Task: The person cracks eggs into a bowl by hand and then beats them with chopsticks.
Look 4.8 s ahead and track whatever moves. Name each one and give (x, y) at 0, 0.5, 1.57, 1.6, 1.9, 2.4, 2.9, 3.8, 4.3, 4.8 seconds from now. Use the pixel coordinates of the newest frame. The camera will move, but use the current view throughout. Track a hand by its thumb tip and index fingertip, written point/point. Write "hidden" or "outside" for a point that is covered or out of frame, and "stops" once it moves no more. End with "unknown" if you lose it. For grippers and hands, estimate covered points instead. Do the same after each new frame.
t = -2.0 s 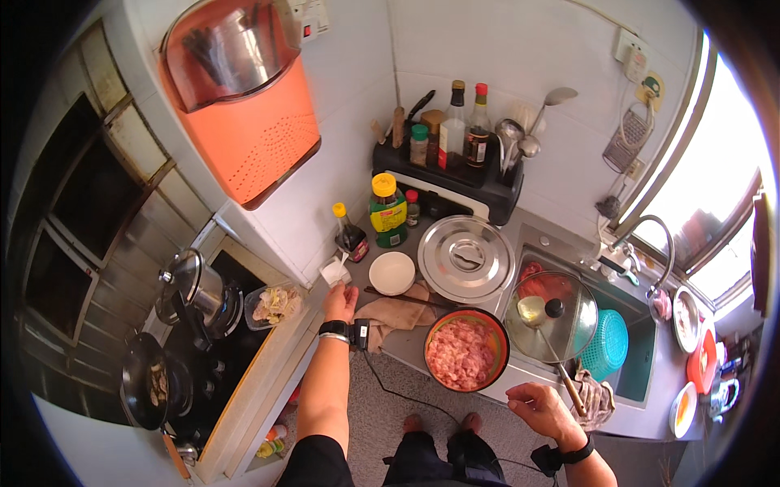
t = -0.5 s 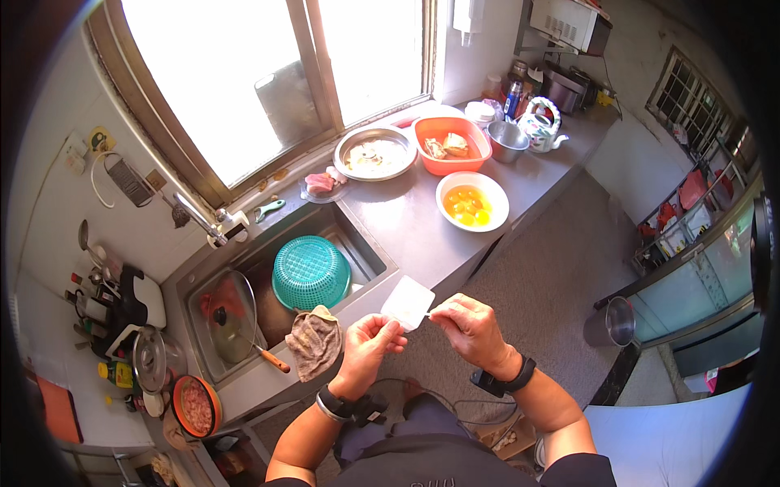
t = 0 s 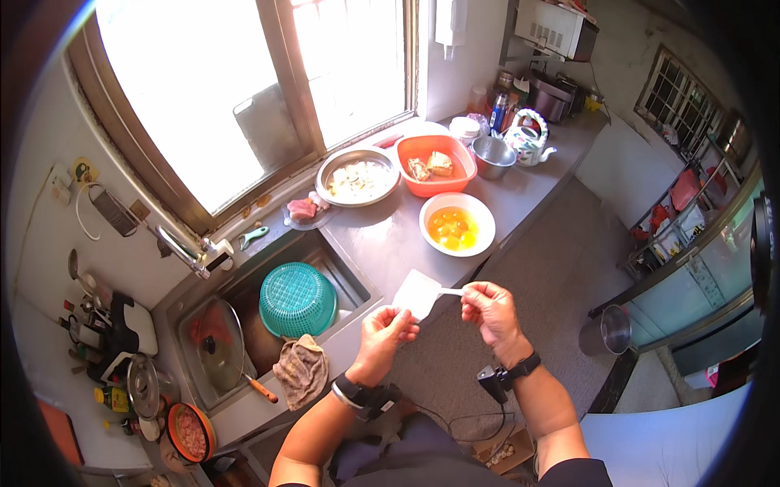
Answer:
small square white seasoning container: (417, 295) (413, 257) (276, 367) (259, 381) (168, 471) (154, 460) (149, 456) (149, 456) hidden hidden
small white plastic spoon: (448, 291) (476, 228) (305, 367) (288, 378) (179, 457) (156, 448) (147, 444) hidden hidden hidden
pair of dark brown chopsticks: (158, 434) (158, 434) (158, 434) (158, 434) (158, 434) (158, 434) (171, 434) (203, 448) (351, 375) (536, 232)
left hand: (409, 311)/(410, 317) (408, 274)/(410, 278) (292, 382)/(300, 380) (279, 393)/(286, 391) (188, 477)/(191, 476) (167, 463)/(170, 462) (186, 465)/(183, 464) (219, 452)/(224, 444) (446, 392)/(451, 385) (432, 274)/(426, 262)
right hand: (468, 289)/(466, 289) (498, 232)/(498, 234) (358, 329)/(362, 341) (346, 334)/(355, 348) (264, 413)/(262, 410) (179, 444)/(180, 441) (182, 432)/(181, 423) (241, 456)/(226, 446) (461, 407)/(451, 391) (558, 241)/(553, 248)

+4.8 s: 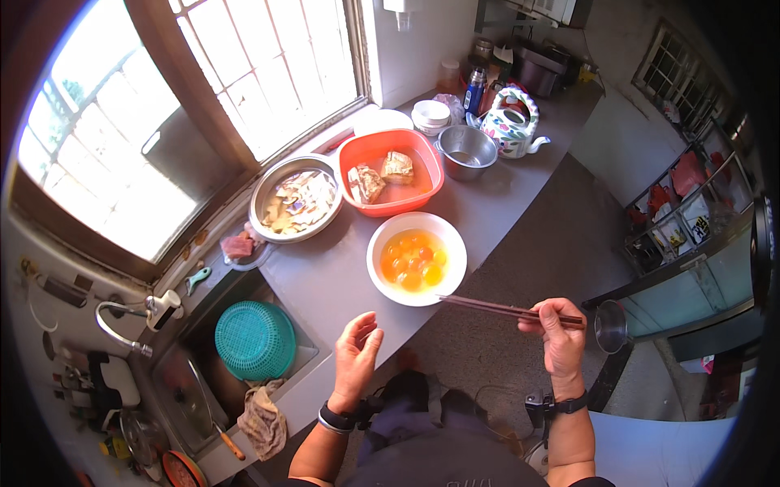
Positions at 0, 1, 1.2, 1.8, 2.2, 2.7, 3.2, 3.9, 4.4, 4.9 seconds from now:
pair of dark brown chopsticks: (512, 312) (475, 240) (475, 243) (470, 245) (470, 244) (472, 239) (465, 242) (462, 236) (456, 236) (459, 245)
left hand: (380, 332)/(374, 315) (378, 307)/(366, 298) (378, 306)/(365, 297) unknown
right hand: (546, 305)/(538, 310) (490, 245)/(491, 251) (490, 247)/(491, 254) (495, 245)/(493, 253) (497, 241)/(494, 249) (490, 240)/(491, 248) (486, 240)/(485, 250) (487, 235)/(485, 244) (477, 237)/(475, 246) (484, 242)/(483, 249)

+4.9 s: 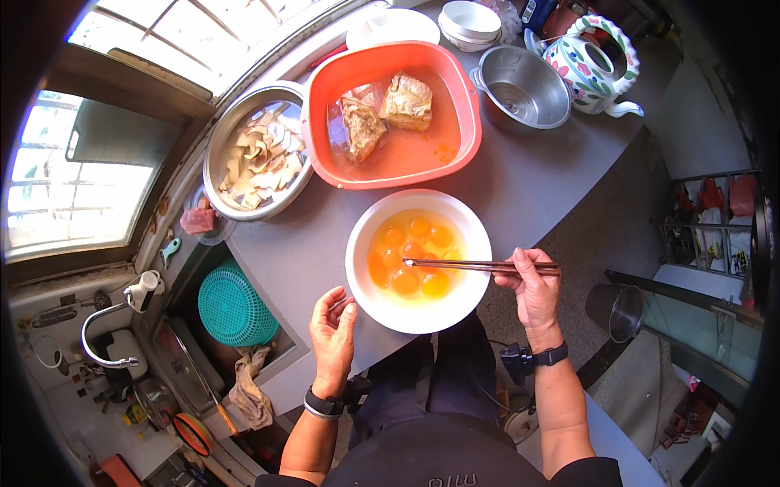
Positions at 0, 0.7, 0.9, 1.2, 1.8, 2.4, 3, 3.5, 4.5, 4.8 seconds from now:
pair of dark brown chopsticks: (483, 265) (493, 268) (507, 263) (509, 246) (293, 350) (302, 358) (522, 262) (478, 246) (486, 215) (485, 245)
left hand: (355, 307)/(343, 289) (351, 307)/(340, 289) (350, 309)/(336, 292) (345, 332)/(330, 320) (322, 414)/(309, 411) (309, 424)/(299, 419) (377, 340)/(360, 326) (402, 321)/(374, 307) (397, 310)/(384, 297) (398, 306)/(385, 294)
right hand: (520, 251)/(516, 257) (545, 252)/(539, 258) (561, 246)/(553, 254) (565, 218)/(560, 226) (308, 334)/(312, 331) (306, 365)/(309, 358) (563, 247)/(554, 249) (502, 228)/(497, 231) (504, 191)/(499, 196) (498, 214)/(495, 220)

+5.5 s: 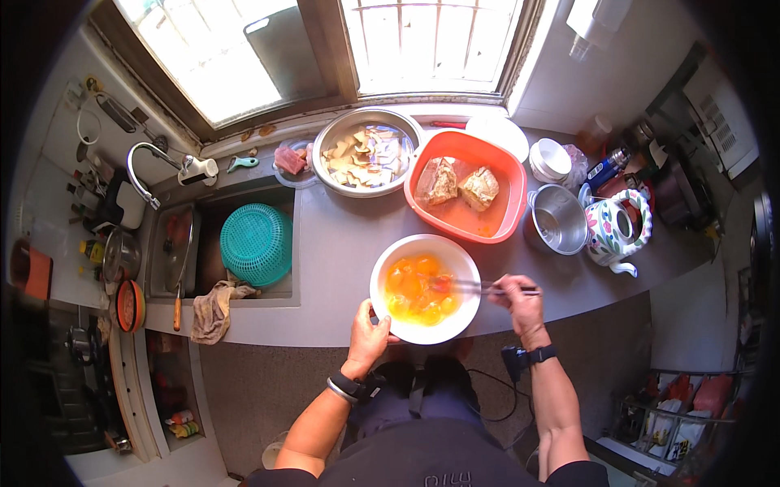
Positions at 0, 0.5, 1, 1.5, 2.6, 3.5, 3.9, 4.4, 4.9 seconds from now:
pair of dark brown chopsticks: (485, 287) (489, 289) (480, 307) (487, 288) (476, 300) (482, 295) (486, 287) (480, 302) (504, 294)
right hand: (505, 278)/(501, 283) (502, 287)/(497, 291) (496, 292)/(492, 295) (502, 288)/(498, 291) (500, 283)/(496, 287) (500, 289)/(495, 292) (503, 285)/(498, 288) (499, 289)/(495, 293) (513, 286)/(509, 291)

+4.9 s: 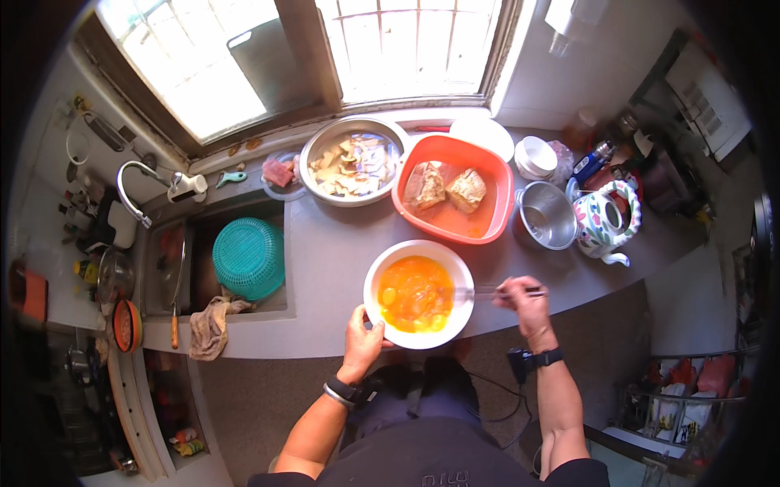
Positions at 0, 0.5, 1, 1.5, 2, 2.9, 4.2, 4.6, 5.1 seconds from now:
pair of dark brown chopsticks: (495, 293) (462, 302) (466, 281) (464, 293) (478, 275) (472, 295) (477, 273) (472, 268) (471, 291)
left hand: (381, 322)/(377, 309) (372, 323)/(370, 310) (387, 329)/(382, 319) (389, 334)/(383, 325) stops
right hand: (504, 285)/(500, 290) (479, 283)/(474, 286) (473, 271)/(469, 274) (483, 267)/(478, 271) stops

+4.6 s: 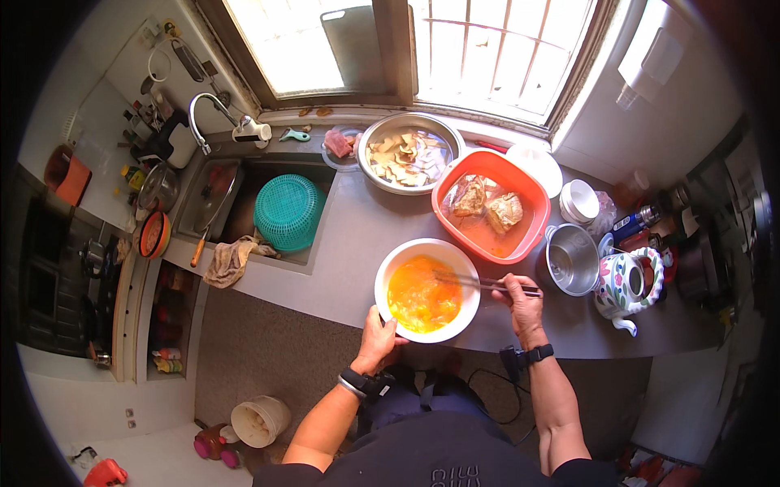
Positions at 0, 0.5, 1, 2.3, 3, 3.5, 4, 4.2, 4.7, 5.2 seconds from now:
pair of dark brown chopsticks: (486, 284) (477, 305) (485, 287) (484, 297) (471, 304) (481, 285) (482, 305) (486, 306) (484, 286) (479, 306)

